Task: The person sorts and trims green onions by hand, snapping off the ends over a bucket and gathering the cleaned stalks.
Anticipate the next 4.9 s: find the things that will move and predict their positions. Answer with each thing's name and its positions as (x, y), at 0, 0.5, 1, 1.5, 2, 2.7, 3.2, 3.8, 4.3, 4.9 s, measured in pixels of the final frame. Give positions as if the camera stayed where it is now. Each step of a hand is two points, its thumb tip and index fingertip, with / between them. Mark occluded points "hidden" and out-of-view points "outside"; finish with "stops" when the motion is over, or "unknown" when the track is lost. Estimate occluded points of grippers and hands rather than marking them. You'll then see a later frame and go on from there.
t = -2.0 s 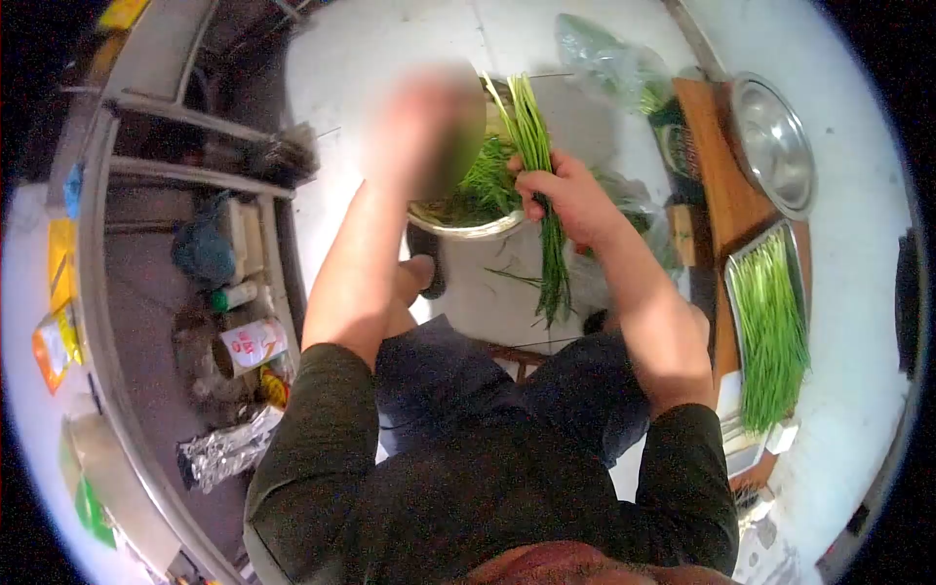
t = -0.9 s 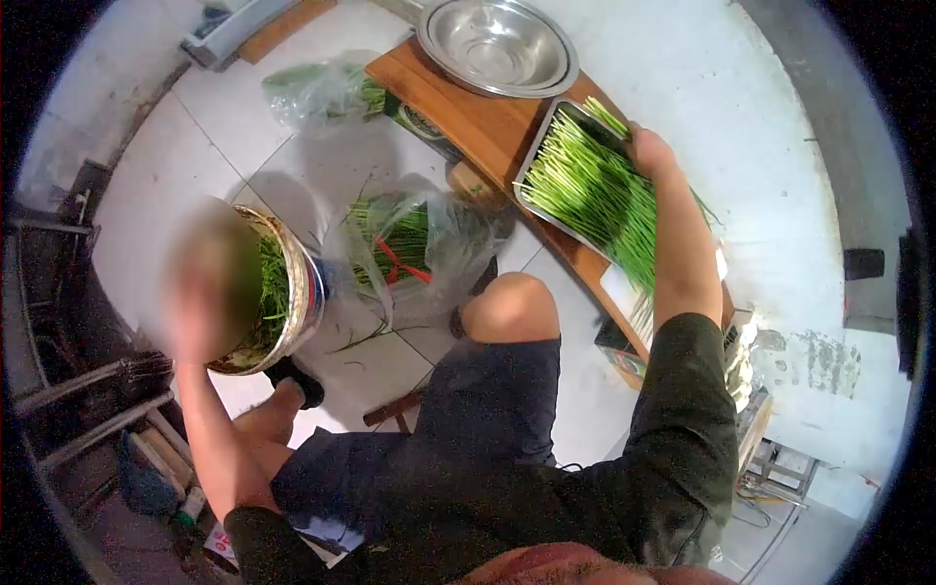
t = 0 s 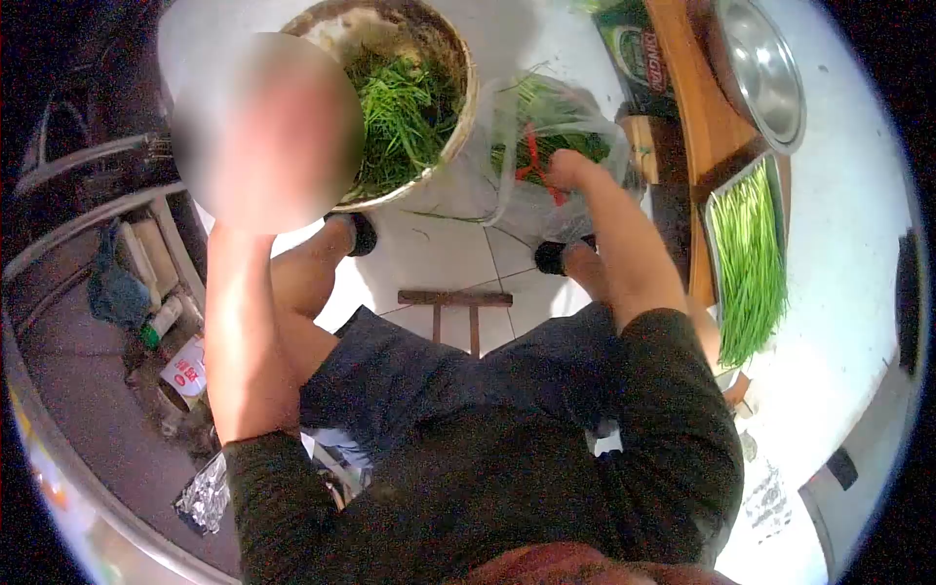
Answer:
bunch of green onions: hidden hidden hidden hidden hidden hidden (560, 124) (619, 132) (692, 163) (324, 217)
left hand: (323, 116)/(316, 87) (319, 130)/(320, 102) (366, 101)/(358, 84) (364, 117)/(352, 97) (365, 130)/(352, 104) (367, 129)/(355, 104) (366, 126)/(353, 106) (361, 94)/(355, 83) (497, 139)/(471, 71) (263, 61)/(279, 59)
right hand: (548, 175)/(553, 169) (485, 200)/(491, 187) (524, 131)/(523, 126) (527, 121)/(535, 104) (531, 115)/(532, 103) (518, 118)/(525, 106) (525, 118)/(535, 112) (614, 107)/(620, 118) (812, 69)/(771, 54) outside

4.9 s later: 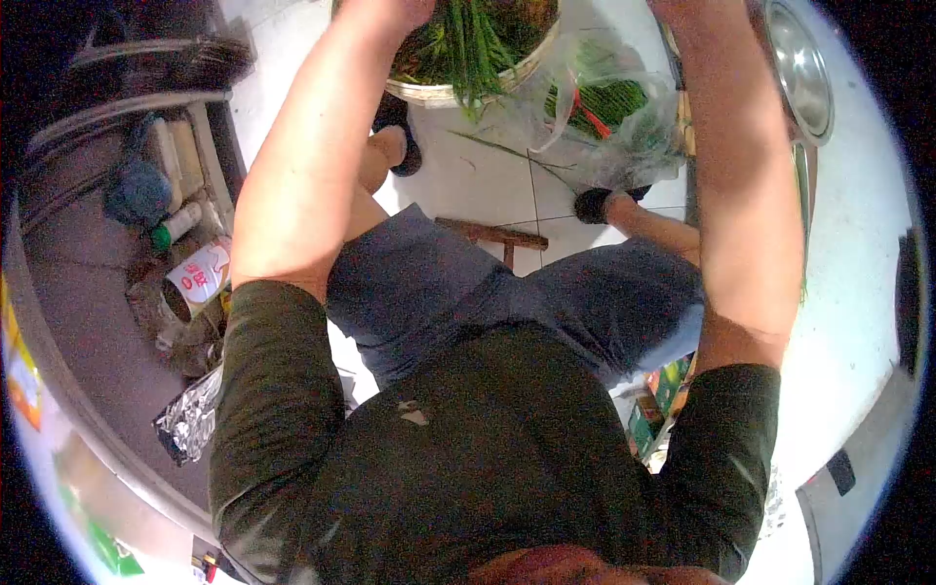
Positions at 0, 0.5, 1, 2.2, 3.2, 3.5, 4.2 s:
bunch of green onions: (465, 37) outside outside outside outside outside outside
single green onion stalk: (505, 149) (506, 147) (512, 137) (620, 46) (620, 74) (854, 208) (825, 176)
right hand: outside (511, 150)/(517, 147) (502, 162)/(508, 161) (646, 123)/(654, 119) (619, 49)/(618, 39) (851, 174)/(846, 168) (794, 94)/(789, 100)

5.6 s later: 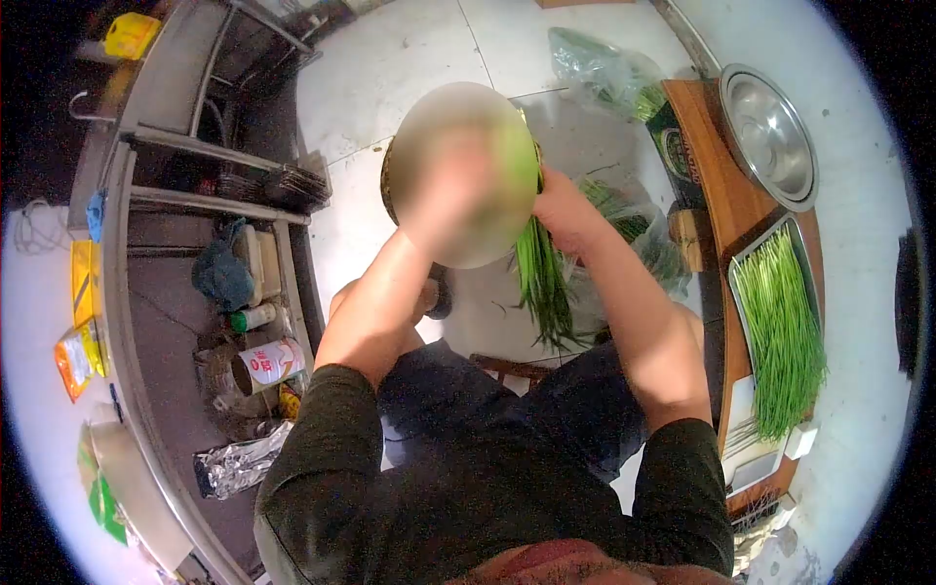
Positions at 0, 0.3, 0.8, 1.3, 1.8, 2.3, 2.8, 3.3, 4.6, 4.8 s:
bunch of green onions: (532, 227) (531, 259) (541, 213) (548, 207) (540, 206) (540, 208) (544, 209) (546, 209) (540, 221) (541, 221)
left hand: (490, 158)/(490, 160) (464, 147)/(469, 144) (459, 133)/(455, 138) (494, 152)/(485, 154) (488, 160)/(492, 145) (481, 157)/(485, 139) (459, 144)/(466, 129) (479, 160)/(476, 146) (458, 156)/(467, 136) (461, 155)/(474, 140)
right hand: (502, 197)/(503, 183) (506, 189)/(505, 177) (518, 181)/(524, 174) (523, 179)/(521, 167) (516, 176)/(517, 174) (514, 181)/(516, 182) (512, 187)/(518, 184) (520, 193)/(526, 190) (516, 193)/(515, 195) (516, 195)/(515, 198)

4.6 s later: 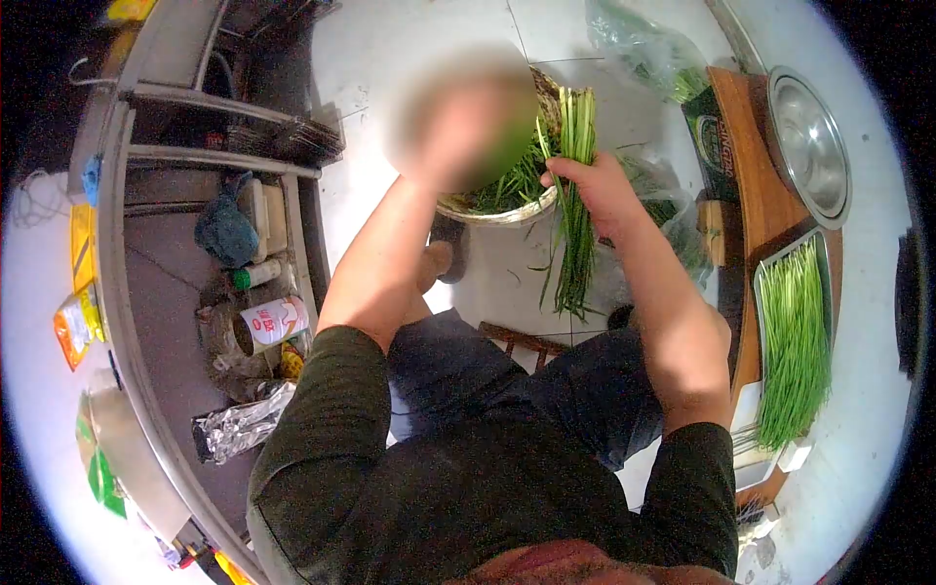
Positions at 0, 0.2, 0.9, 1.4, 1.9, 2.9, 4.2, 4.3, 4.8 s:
bunch of green onions: (575, 196) (575, 196) (578, 196) (585, 192) (586, 185) (594, 182) (581, 178) stops
left hand: (490, 117)/(500, 96) (494, 116)/(509, 101) (489, 115)/(488, 110) (488, 122)/(484, 120) (490, 142)/(487, 128) (501, 129)/(497, 130) (540, 126)/(546, 110) stops
right hand: (552, 164)/(549, 165) (551, 165)/(549, 169) (553, 169)/(553, 173) (559, 162)/(558, 167) (562, 159)/(562, 166) (569, 153)/(566, 158) (552, 149)/(552, 147) stops

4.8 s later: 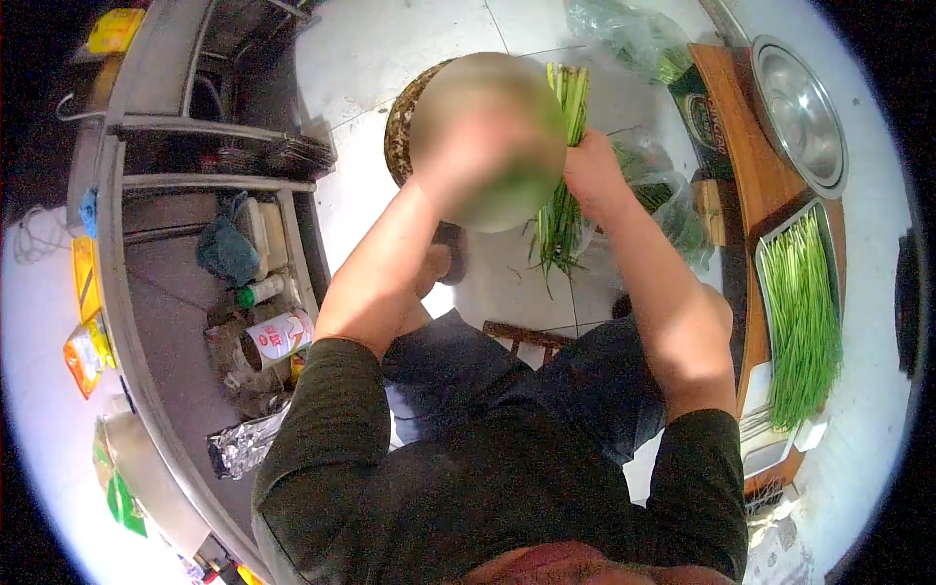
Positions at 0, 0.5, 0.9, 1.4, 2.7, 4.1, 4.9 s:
left hand: (512, 127)/(519, 105) (491, 122)/(487, 99) (507, 127)/(516, 105) (465, 104)/(482, 91) (511, 118)/(513, 110) (482, 118)/(488, 96) (497, 93)/(492, 105)

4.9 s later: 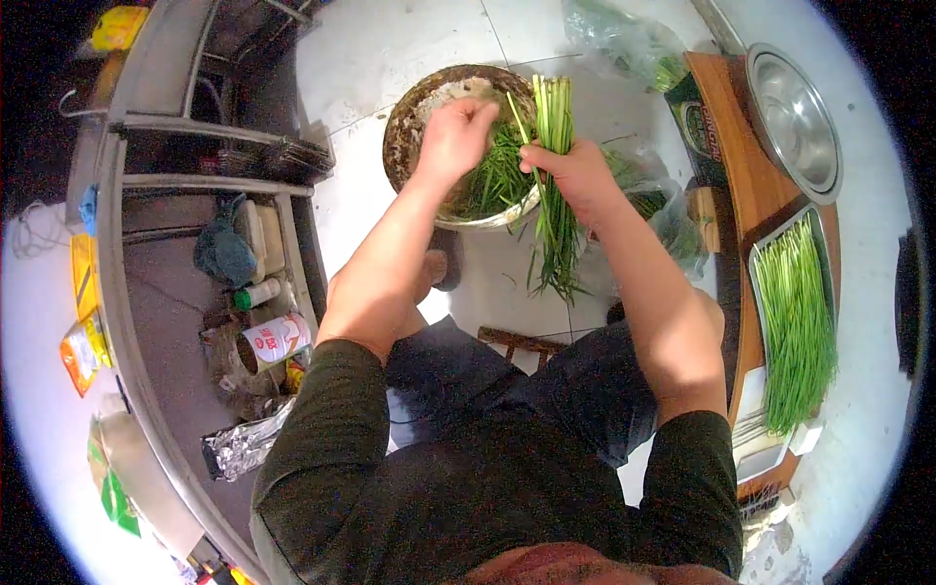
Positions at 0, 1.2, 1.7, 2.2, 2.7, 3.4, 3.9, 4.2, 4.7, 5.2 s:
bunch of green onions: (554, 183) (555, 189) (588, 166) (565, 180) (567, 178) (563, 180) (563, 180) (563, 181) (560, 185) (550, 188)
left hand: (494, 101)/(490, 113) (519, 119)/(522, 128) (475, 123)/(485, 104) (528, 142)/(533, 137) (518, 148)/(522, 132) (503, 122)/(505, 121) (501, 129)/(509, 122) (498, 127)/(504, 110) (470, 122)/(472, 99) (511, 137)/(517, 130)
right hand: (524, 151)/(525, 155) (522, 156)/(524, 154) (566, 137)/(568, 134) (535, 143)/(543, 152) (530, 153)/(545, 158) (531, 154)/(540, 157) (529, 157)/(539, 163) (530, 156)/(543, 168) (528, 151)/(533, 163) (517, 153)/(516, 158)

